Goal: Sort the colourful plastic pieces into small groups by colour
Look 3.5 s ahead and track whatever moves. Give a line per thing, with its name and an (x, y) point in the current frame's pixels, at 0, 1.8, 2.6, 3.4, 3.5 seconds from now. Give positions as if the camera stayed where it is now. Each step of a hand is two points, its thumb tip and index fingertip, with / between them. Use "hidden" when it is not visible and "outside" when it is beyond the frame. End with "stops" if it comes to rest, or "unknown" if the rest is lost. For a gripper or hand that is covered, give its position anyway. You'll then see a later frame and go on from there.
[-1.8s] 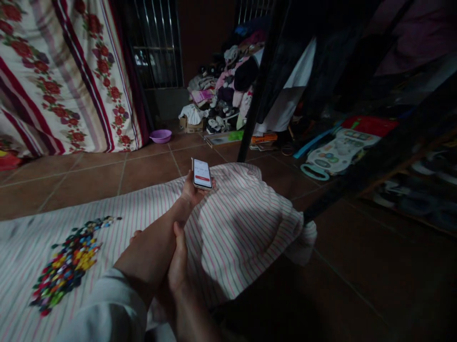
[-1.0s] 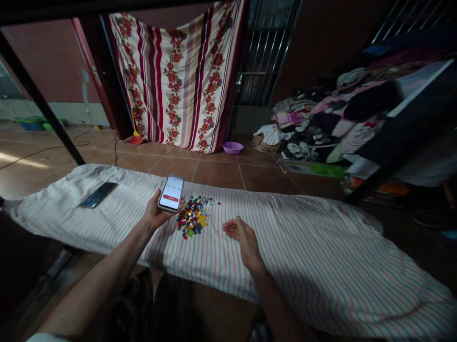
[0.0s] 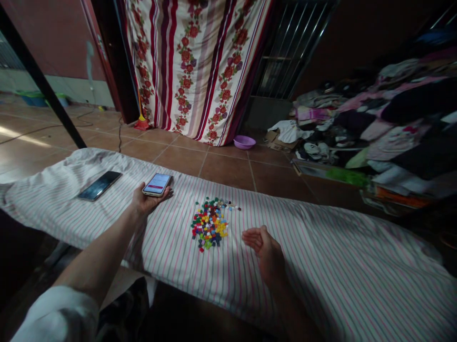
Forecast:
right hand: (261, 224)/(248, 234) (285, 233)/(264, 239) (249, 209)/(243, 205) (209, 200)/(210, 195) (206, 202)/(208, 197)

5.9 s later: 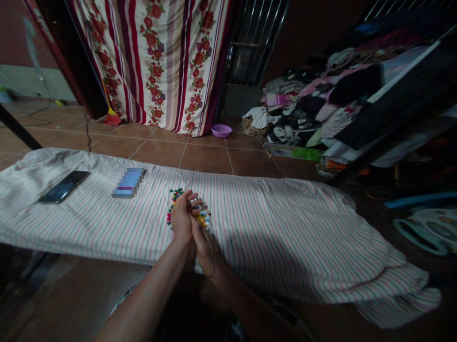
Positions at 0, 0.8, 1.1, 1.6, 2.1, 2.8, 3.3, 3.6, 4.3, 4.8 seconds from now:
left hand: (184, 195)/(189, 194) (179, 229)/(174, 205) (186, 219)/(186, 201) (179, 198)/(179, 193) (180, 190)/(181, 188) (192, 199)/(197, 191) (205, 215)/(211, 207) (200, 223)/(207, 215) (188, 226)/(193, 216) (185, 214)/(191, 209)
right hand: (195, 222)/(181, 209) (200, 224)/(203, 205) (199, 215)/(197, 206) (203, 204)/(198, 201) (212, 203)/(205, 200) (209, 205)/(201, 198) (210, 203)/(204, 199) (211, 207)/(202, 202) (210, 208)/(198, 205) (193, 216)/(190, 208)

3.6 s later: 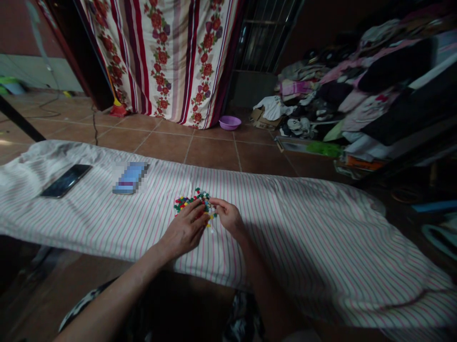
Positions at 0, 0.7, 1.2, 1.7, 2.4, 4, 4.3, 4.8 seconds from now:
left hand: (203, 226)/(211, 217) (190, 228)/(196, 217) (188, 214)/(195, 209) (187, 211)/(194, 206) (172, 220)/(174, 201) (70, 201)/(65, 199) (40, 191)/(48, 184) (30, 199)/(44, 185)
right hand: (217, 207)/(207, 202) (216, 209)/(203, 205) (196, 216)/(193, 207) (200, 213)/(197, 207) (214, 215)/(215, 206) (218, 203)/(216, 199) stops

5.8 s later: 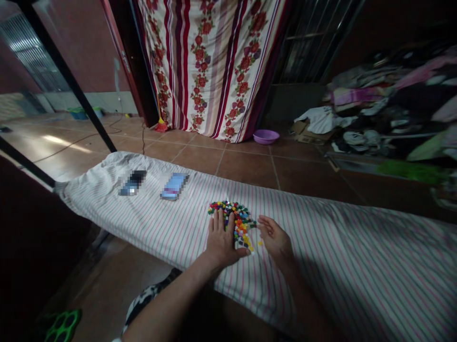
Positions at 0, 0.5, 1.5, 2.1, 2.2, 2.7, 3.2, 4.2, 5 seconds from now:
left hand: (251, 254)/(232, 215) (248, 241)/(241, 216) (230, 206)/(231, 202) (240, 210)/(238, 204) (244, 213)/(240, 206) (247, 235)/(246, 216) (241, 260)/(227, 215) (239, 234)/(238, 209) (220, 221)/(214, 206)
right hand: (259, 224)/(256, 218) (254, 223)/(249, 217) (256, 228)/(249, 224) (256, 228)/(251, 224) (256, 228)/(251, 224) (252, 230)/(249, 223) (258, 240)/(259, 233) (251, 231)/(245, 221) (254, 255)/(250, 252)

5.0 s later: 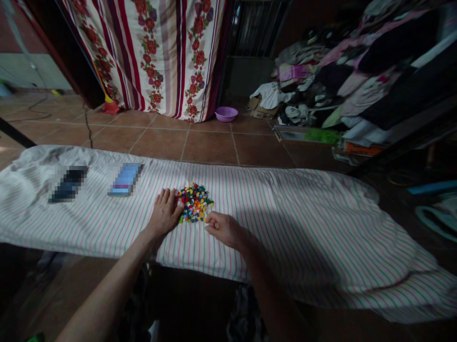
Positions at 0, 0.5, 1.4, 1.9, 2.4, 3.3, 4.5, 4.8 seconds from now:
left hand: (180, 205)/(175, 191) (201, 222)/(193, 192) (197, 215)/(188, 192) (194, 202)/(188, 189) (195, 195)/(198, 186) (201, 233)/(209, 223) (189, 211)/(192, 205) (188, 209)/(189, 205)
right hand: (210, 228)/(207, 227) (215, 204)/(211, 201) (212, 199)/(205, 195) (208, 193)/(202, 186) (204, 201)/(198, 191) (220, 208)/(215, 205) (218, 213)/(211, 212) (218, 213)/(214, 213)

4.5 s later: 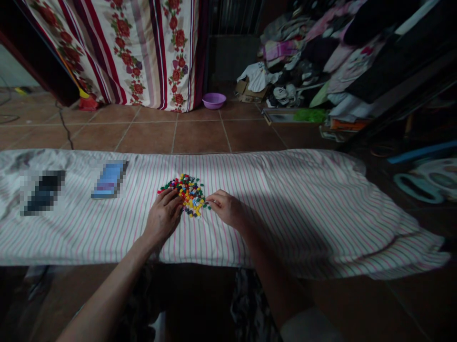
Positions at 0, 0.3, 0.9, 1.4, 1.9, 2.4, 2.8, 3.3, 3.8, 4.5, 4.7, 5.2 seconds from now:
left hand: (181, 205)/(184, 198) (180, 203)/(181, 199) (157, 199)/(161, 194) (175, 207)/(173, 188) (191, 198)/(193, 187) (206, 208)/(201, 190) (206, 218)/(205, 197) (185, 214)/(188, 196) (181, 201)/(181, 185) (195, 191)/(192, 178) (202, 195)/(199, 180) (203, 206)/(202, 191)
right hand: (212, 203)/(205, 203) (212, 204)/(208, 203) (208, 211)/(209, 211) (209, 206)/(208, 209) (206, 205)/(203, 208) (210, 202)/(206, 205) (211, 198)/(207, 200) (203, 194)/(197, 194) (184, 198)/(181, 187) (204, 196)/(197, 188) (207, 194)/(200, 187) (207, 195)/(200, 189)

